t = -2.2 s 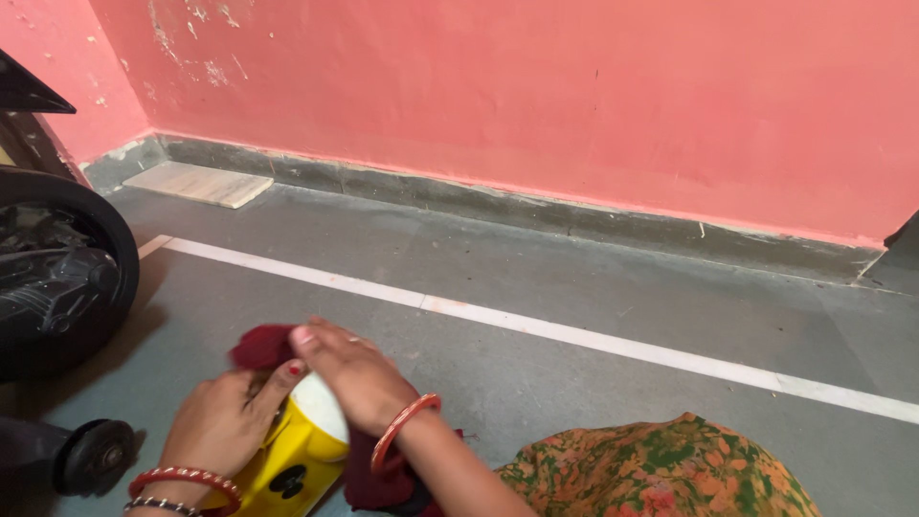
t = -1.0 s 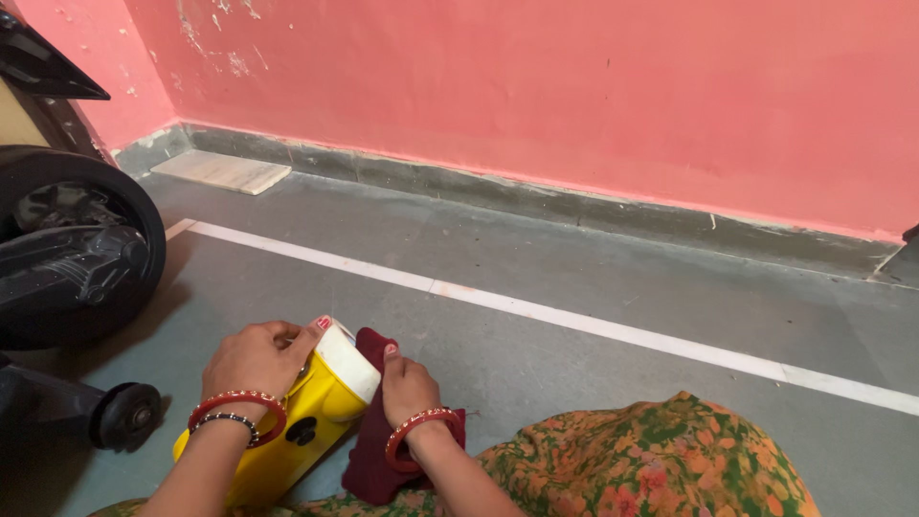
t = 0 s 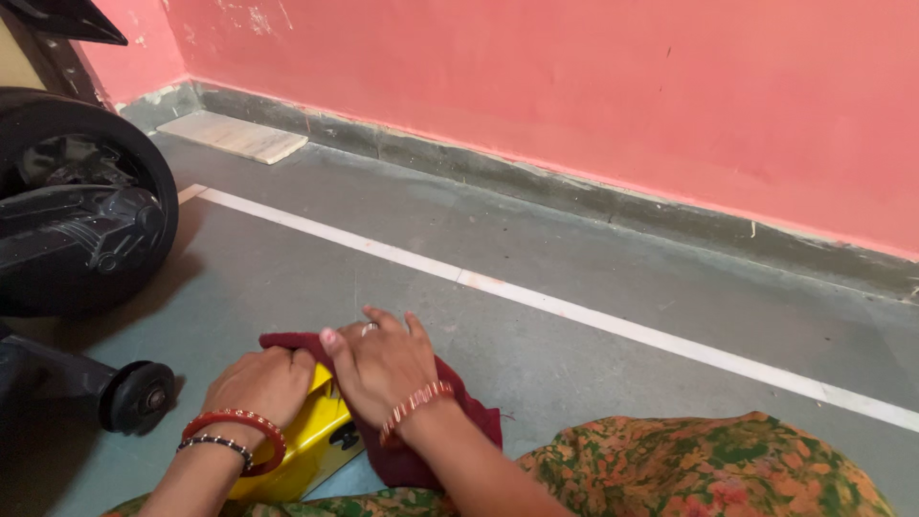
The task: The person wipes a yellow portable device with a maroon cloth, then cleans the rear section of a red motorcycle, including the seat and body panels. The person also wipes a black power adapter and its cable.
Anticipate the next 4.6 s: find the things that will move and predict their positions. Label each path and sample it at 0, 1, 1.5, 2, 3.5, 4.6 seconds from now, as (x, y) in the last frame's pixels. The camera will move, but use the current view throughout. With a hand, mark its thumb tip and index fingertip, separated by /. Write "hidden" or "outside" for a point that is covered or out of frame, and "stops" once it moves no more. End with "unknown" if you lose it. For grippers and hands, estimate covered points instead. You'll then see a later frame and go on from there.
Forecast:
yellow portable flashlight: (306, 438) (313, 429) (320, 434) (324, 437) (322, 425) (332, 405)
maroon cloth: (402, 438) (369, 395) (387, 424) (386, 427) (387, 404) (403, 404)
left hand: (298, 354)/(291, 385) (295, 343)/(286, 372) (309, 346)/(302, 372) (301, 345)/(293, 365) (329, 336)/(319, 354) (321, 336)/(312, 359)
right hand: (334, 336)/(340, 344) (364, 413)/(368, 389) (353, 350)/(357, 350) (389, 432)/(389, 411) (365, 389)/(361, 369) (397, 324)/(392, 321)

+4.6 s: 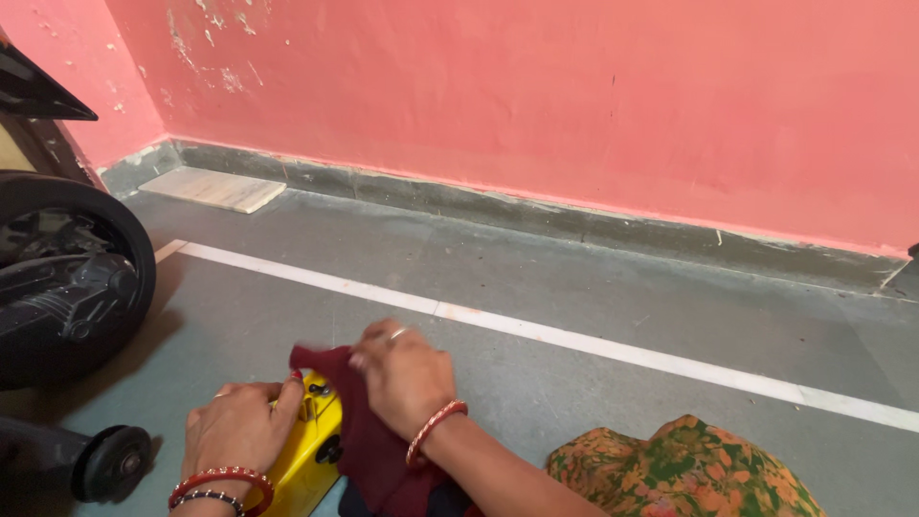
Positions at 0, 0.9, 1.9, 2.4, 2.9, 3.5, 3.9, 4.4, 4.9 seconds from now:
yellow portable flashlight: (306, 445) (297, 463) (301, 450) (303, 451) (311, 431) (311, 427) (306, 459) (312, 437) (308, 438)
maroon cloth: (370, 438) (351, 437) (370, 464) (384, 443) (372, 418) (380, 436) (387, 433) (368, 425) (372, 444)
left hand: (290, 378)/(285, 401) (294, 374)/(286, 395) (273, 378)/(273, 405) (274, 378)/(275, 409) (337, 407)/(287, 412) (346, 417)/(294, 401) (335, 423)/(298, 405) (337, 432)/(303, 397) (339, 429)/(298, 403)
right hand: (360, 361)/(356, 358) (346, 404)/(321, 388) (329, 403)/(318, 384) (298, 385)/(300, 366) (314, 338)/(309, 345) (379, 355)/(380, 384) (306, 369)/(318, 357) (316, 337)/(325, 348) (366, 353)/(370, 365)

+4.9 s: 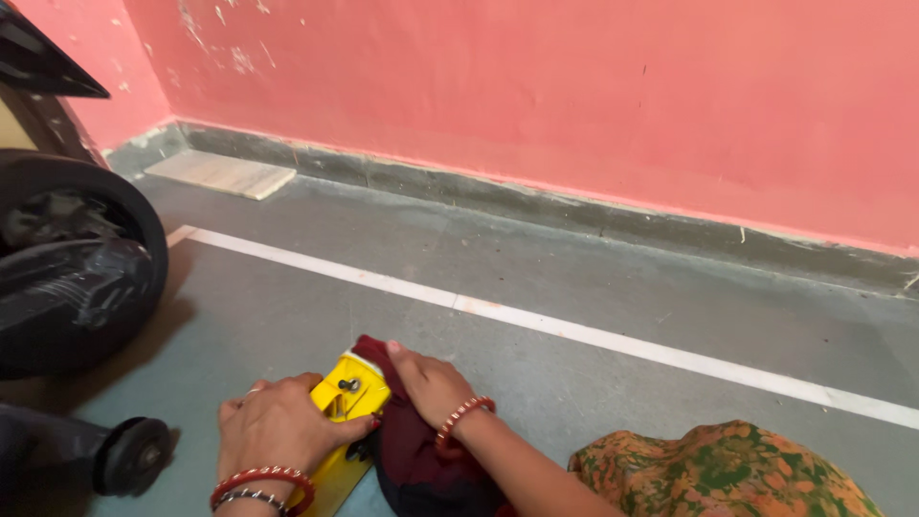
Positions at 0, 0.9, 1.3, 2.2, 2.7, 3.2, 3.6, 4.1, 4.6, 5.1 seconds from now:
yellow portable flashlight: (339, 435) (322, 499) (386, 511) hidden outside (388, 47) (479, 128) (489, 169) (506, 188) (513, 187)
maroon cloth: (414, 445) outside outside outside hidden hidden hidden hidden hidden hidden
left hand: (372, 427)/(326, 399) (312, 456)/(303, 427) (336, 392)/(338, 377) unknown
right hand: (395, 346)/(395, 358) (347, 432)/(321, 411) (387, 380)/(372, 349) unknown

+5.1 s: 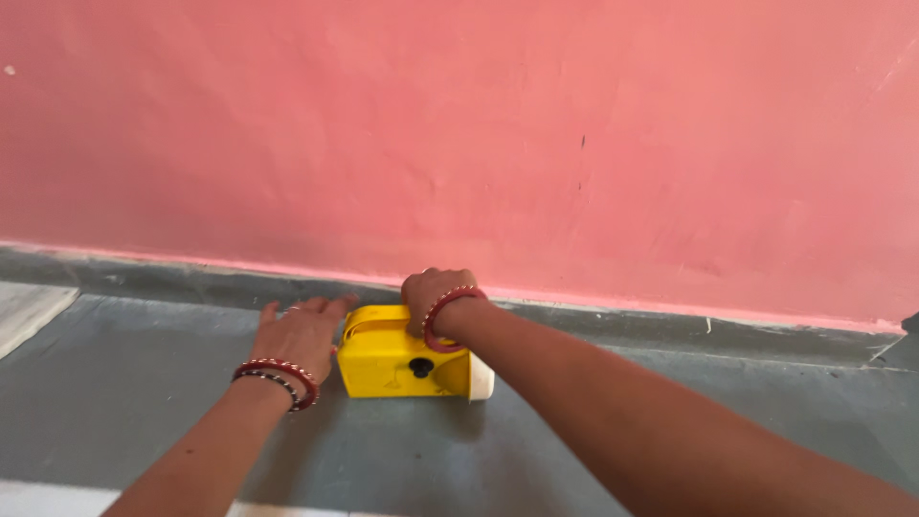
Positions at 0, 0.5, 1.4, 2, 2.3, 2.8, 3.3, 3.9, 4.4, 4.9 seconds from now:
yellow portable flashlight: (411, 359) (413, 412) stops
left hand: (327, 341)/(350, 299) outside/(315, 472) outside outside outside outside unknown
right hand: (419, 334)/(417, 307) outside/(360, 499) outside outside/(185, 458) outside/(168, 400) outside/(48, 430) outside/(59, 326) outside unknown

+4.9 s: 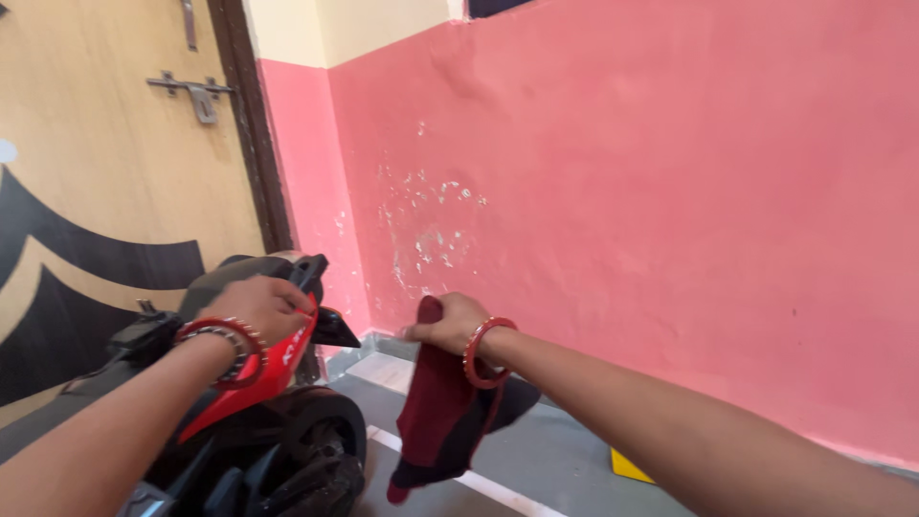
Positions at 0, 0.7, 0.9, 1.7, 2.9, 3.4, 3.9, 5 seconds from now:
maroon cloth: (448, 409) (349, 455) (338, 453) (262, 441) (349, 352) (368, 420) (343, 381) outside
black power adapter with cable: (145, 336) (145, 336) (145, 336) (153, 328) (178, 268) (259, 321) (336, 372) (226, 391)
left hand: (306, 318)/(306, 313) (100, 365)/(94, 341) (96, 376)/(90, 352) (179, 352)/(114, 300) (204, 220)/(218, 239) (173, 316)/(271, 274) (314, 336)/(362, 330) (196, 346)/(249, 340)
right hand: (405, 331)/(431, 318) (264, 373)/(288, 334) (245, 363)/(268, 330) (193, 368)/(214, 347) (331, 201)/(375, 244) (127, 392)/(157, 290) (338, 328)/(344, 288) outside/(218, 456)

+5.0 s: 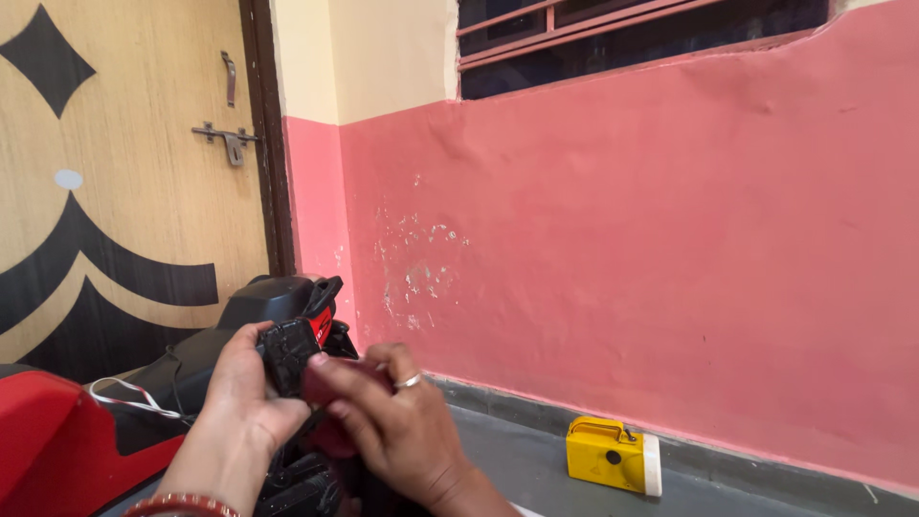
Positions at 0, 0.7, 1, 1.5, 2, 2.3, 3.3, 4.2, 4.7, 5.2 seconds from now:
maroon cloth: (342, 409) (365, 392) (369, 385) (274, 424) (339, 450) (353, 433) (444, 475) (566, 480) (542, 488) outside
black power adapter with cable: (289, 355) (261, 368) (293, 382) (257, 461) (291, 496) (318, 507) outside (536, 441) (505, 467) (401, 507)
left hand: (269, 324)/(304, 322) (241, 330)/(275, 331) (270, 347)/(303, 348) (251, 425)/(280, 417) (266, 449)/(312, 443) (289, 438)/(370, 434) (386, 490)/(415, 480) (532, 443)/(546, 433) (516, 435)/(531, 452) (403, 483)/(421, 480)
right hand: (336, 401)/(321, 358) (261, 299)/(259, 281) (285, 269)/(279, 260) (245, 433)/(275, 364) (327, 418)/(319, 406) (354, 440)/(355, 395) (434, 458)/(439, 426) (564, 407)/(557, 407) (548, 414)/(523, 430) (448, 462)/(443, 469)

